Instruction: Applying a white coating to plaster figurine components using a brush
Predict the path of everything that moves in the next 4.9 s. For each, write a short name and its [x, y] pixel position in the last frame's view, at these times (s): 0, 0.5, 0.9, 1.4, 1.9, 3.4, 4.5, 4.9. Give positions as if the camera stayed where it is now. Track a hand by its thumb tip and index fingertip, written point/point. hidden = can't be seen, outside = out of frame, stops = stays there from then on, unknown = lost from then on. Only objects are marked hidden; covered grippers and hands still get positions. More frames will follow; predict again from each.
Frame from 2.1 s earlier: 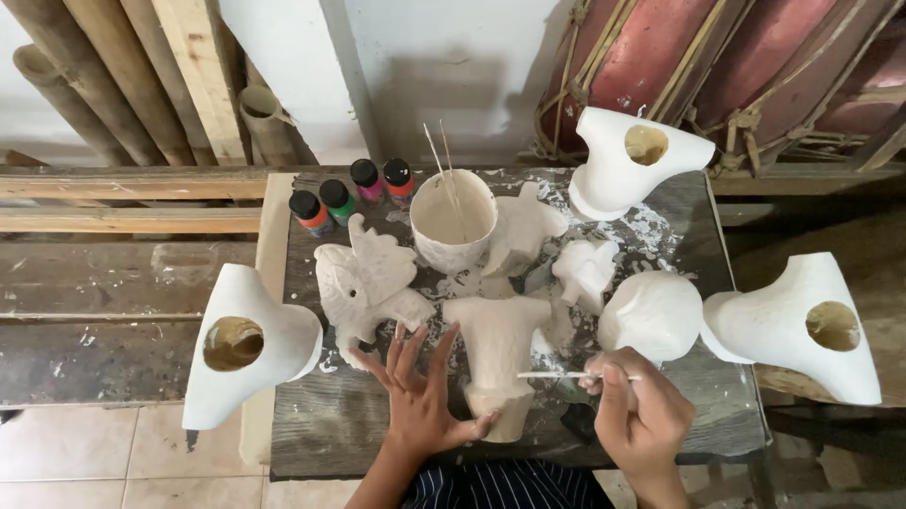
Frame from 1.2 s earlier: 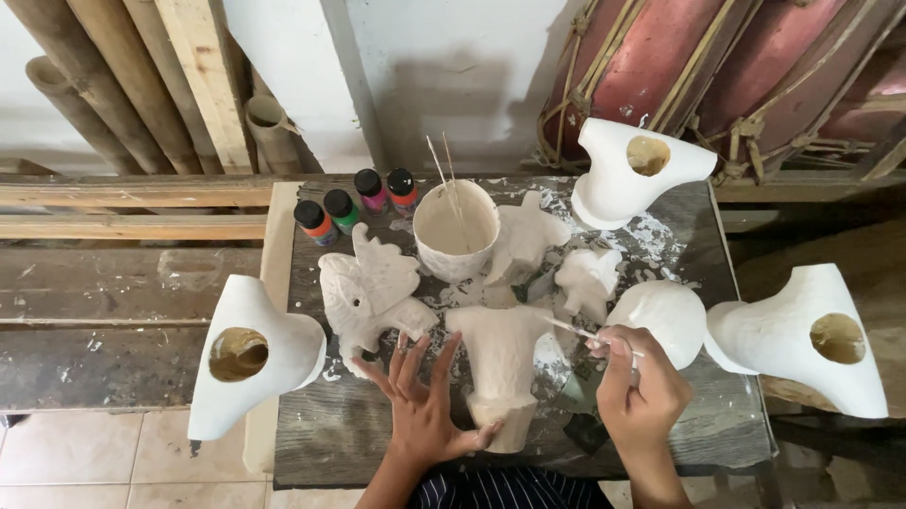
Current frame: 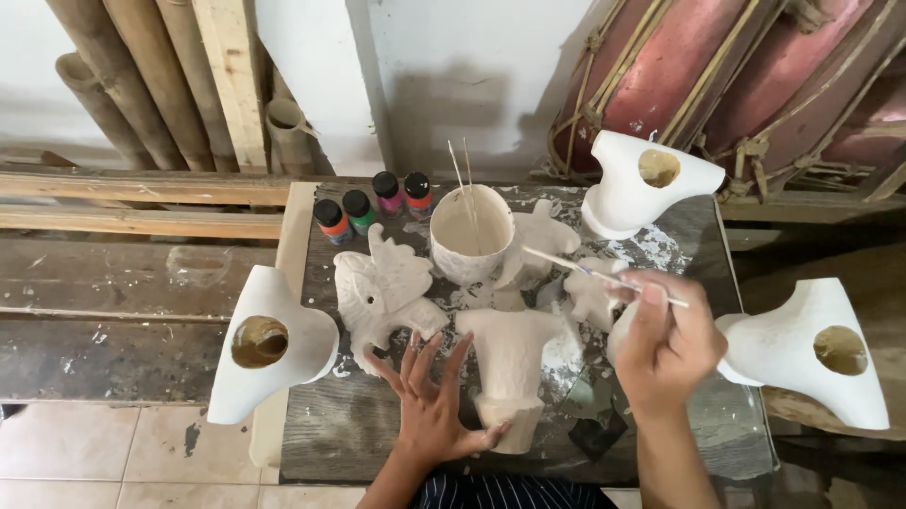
thin white paintbrush: [602, 276] [456, 228] [472, 221] [643, 319] [615, 334] [608, 332] [617, 345] [618, 330]
right hand: [646, 290]/[636, 274] [452, 235]/[485, 250] [477, 219]/[469, 221] [683, 325]/[664, 314] [642, 341]/[629, 326] [635, 337]/[624, 326] [643, 348]/[634, 338] [649, 334]/[633, 328]

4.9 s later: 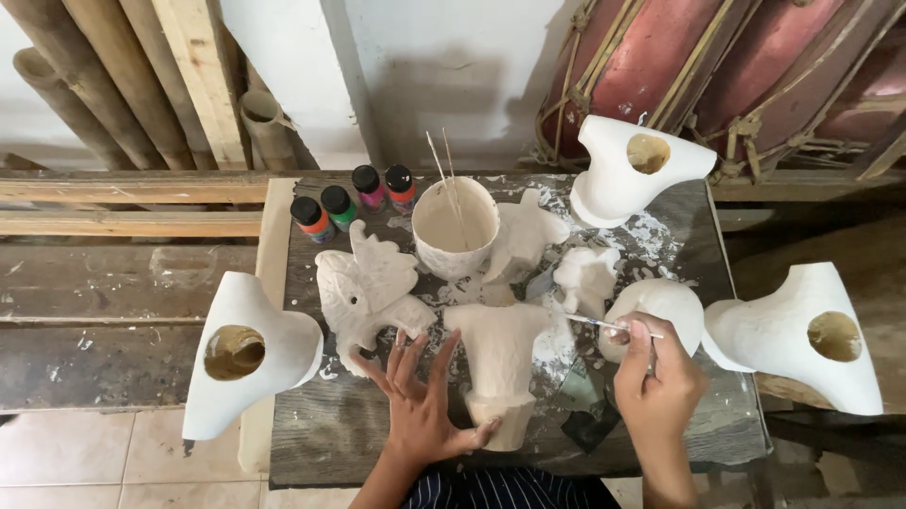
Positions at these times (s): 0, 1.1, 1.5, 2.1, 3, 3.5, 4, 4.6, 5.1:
thin white paintbrush: [610, 325] [580, 311] [593, 328] [594, 327] [604, 343] [608, 324] [606, 340] [599, 328] [576, 313]
right hand: [642, 328]/[625, 322] [607, 316]/[601, 306] [620, 334]/[606, 323] [627, 327]/[612, 321] [632, 349]/[622, 336] [638, 330]/[624, 318] [633, 347]/[624, 335] [631, 333]/[614, 322] [606, 316]/[597, 307]

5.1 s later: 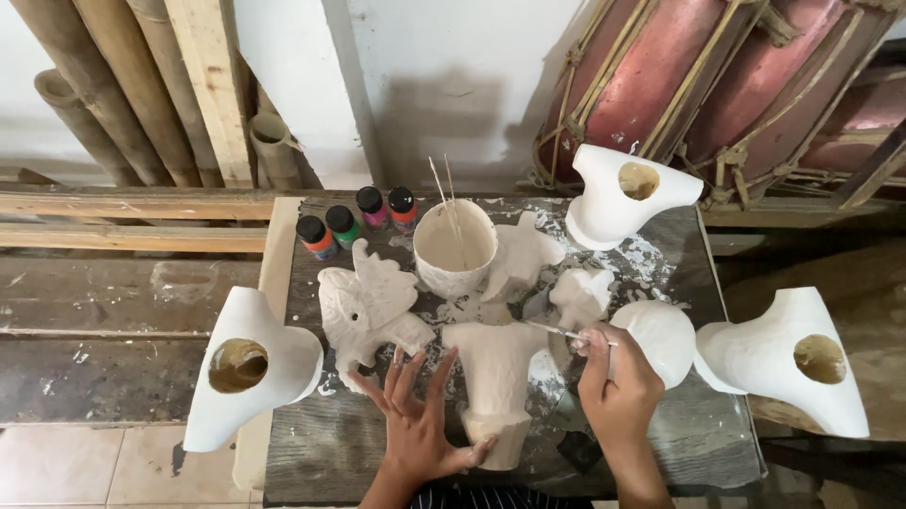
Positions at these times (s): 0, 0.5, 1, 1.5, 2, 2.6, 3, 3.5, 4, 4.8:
thin white paintbrush: [569, 334] [585, 369] [572, 329] [586, 365] [579, 336] [587, 372] [582, 348] [583, 358] [580, 389] [480, 235]
right hand: [597, 336]/[589, 328] [613, 372]/[601, 364] [600, 333]/[594, 321] [615, 366]/[596, 364] [611, 337]/[596, 330] [615, 375]/[599, 371] [608, 349]/[597, 341] [605, 363]/[591, 354] [604, 388]/[590, 386] [488, 228]/[490, 229]

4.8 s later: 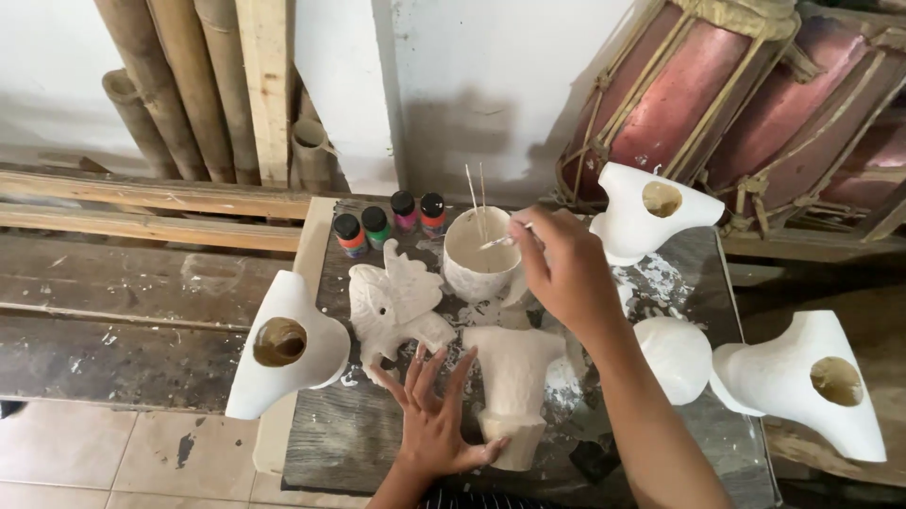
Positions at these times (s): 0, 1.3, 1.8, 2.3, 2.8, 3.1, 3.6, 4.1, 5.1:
thin white paintbrush: [507, 238] [543, 233] [600, 303] [586, 373] [575, 392] [569, 389] [563, 389] [558, 397] [558, 403]
right hand: [514, 231]/[516, 233] [574, 223]/[562, 225] [658, 294]/[637, 299] [631, 361]/[609, 367] [617, 383]/[594, 390] [606, 384]/[590, 377] [595, 387]/[578, 383] [590, 400]/[577, 391] [591, 401]/[576, 396]

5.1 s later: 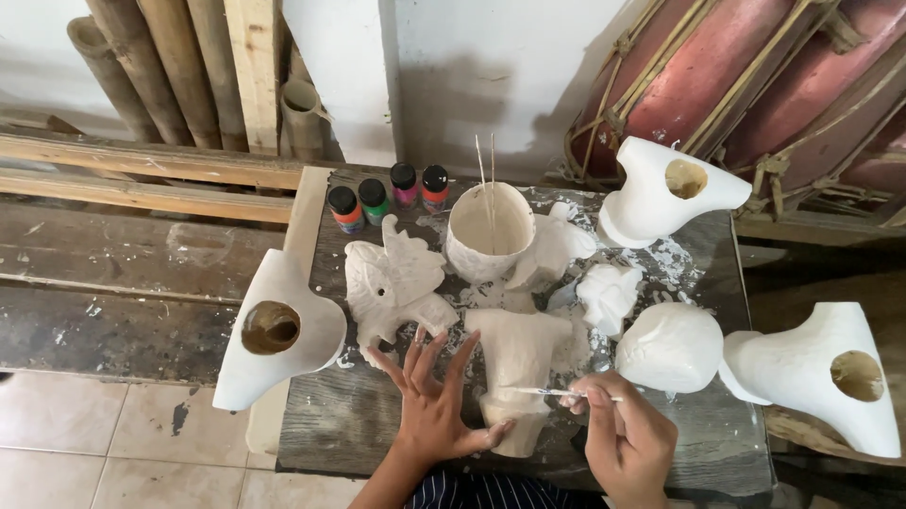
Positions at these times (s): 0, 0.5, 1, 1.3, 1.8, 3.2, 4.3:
thin white paintbrush: [561, 393] [553, 376] [578, 386] [582, 390] [587, 394] [586, 400] [543, 385]
right hand: [595, 392]/[580, 386] [580, 375]/[564, 375] [620, 387]/[602, 378] [624, 387]/[603, 382] [634, 394]/[612, 389] [634, 398]/[608, 395] [563, 382]/[553, 387]

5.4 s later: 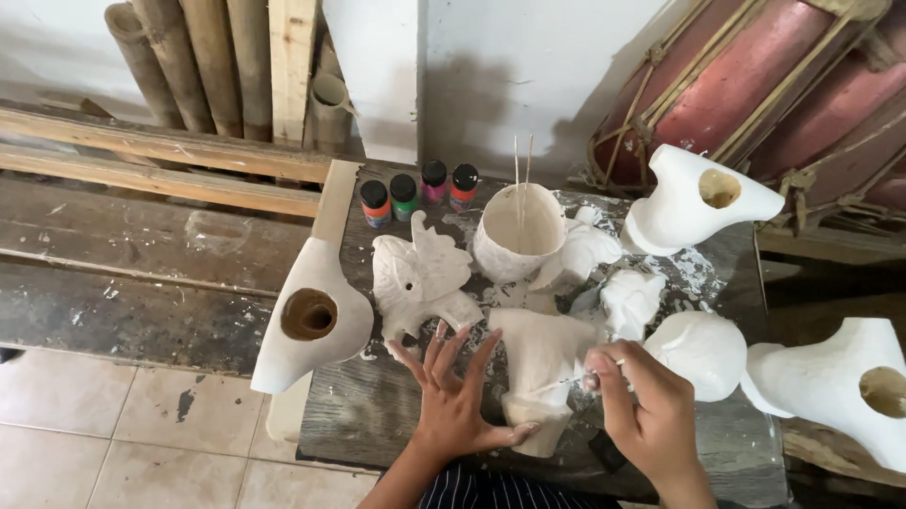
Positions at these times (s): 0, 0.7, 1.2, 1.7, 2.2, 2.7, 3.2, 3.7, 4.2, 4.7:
thin white paintbrush: [575, 378] [629, 398] [646, 328] [525, 238] [525, 238] [525, 238] hidden hidden hidden hidden
white-coated torso figurine: [539, 368] [539, 365] [540, 367] [541, 366] [533, 359] [543, 341] [583, 312] [601, 288] [602, 294] [614, 286]
left hand: [539, 429]/[497, 337] [538, 427]/[500, 338] [534, 423]/[506, 343] [496, 426]/[485, 389] [521, 440]/[494, 413] [515, 420]/[504, 368] [550, 384]/[522, 329] [575, 376]/[541, 323] [577, 387]/[540, 343] [595, 419]/[546, 307]
right hand: [601, 362]/[590, 377] [685, 393]/[655, 396] [712, 352]/[694, 337] [615, 325]/[606, 324] [537, 416]/[544, 401] [539, 414]/[559, 385] [560, 379]/[569, 349] [586, 353]/[582, 361] [590, 368]/[599, 389] [566, 368]/[586, 332]

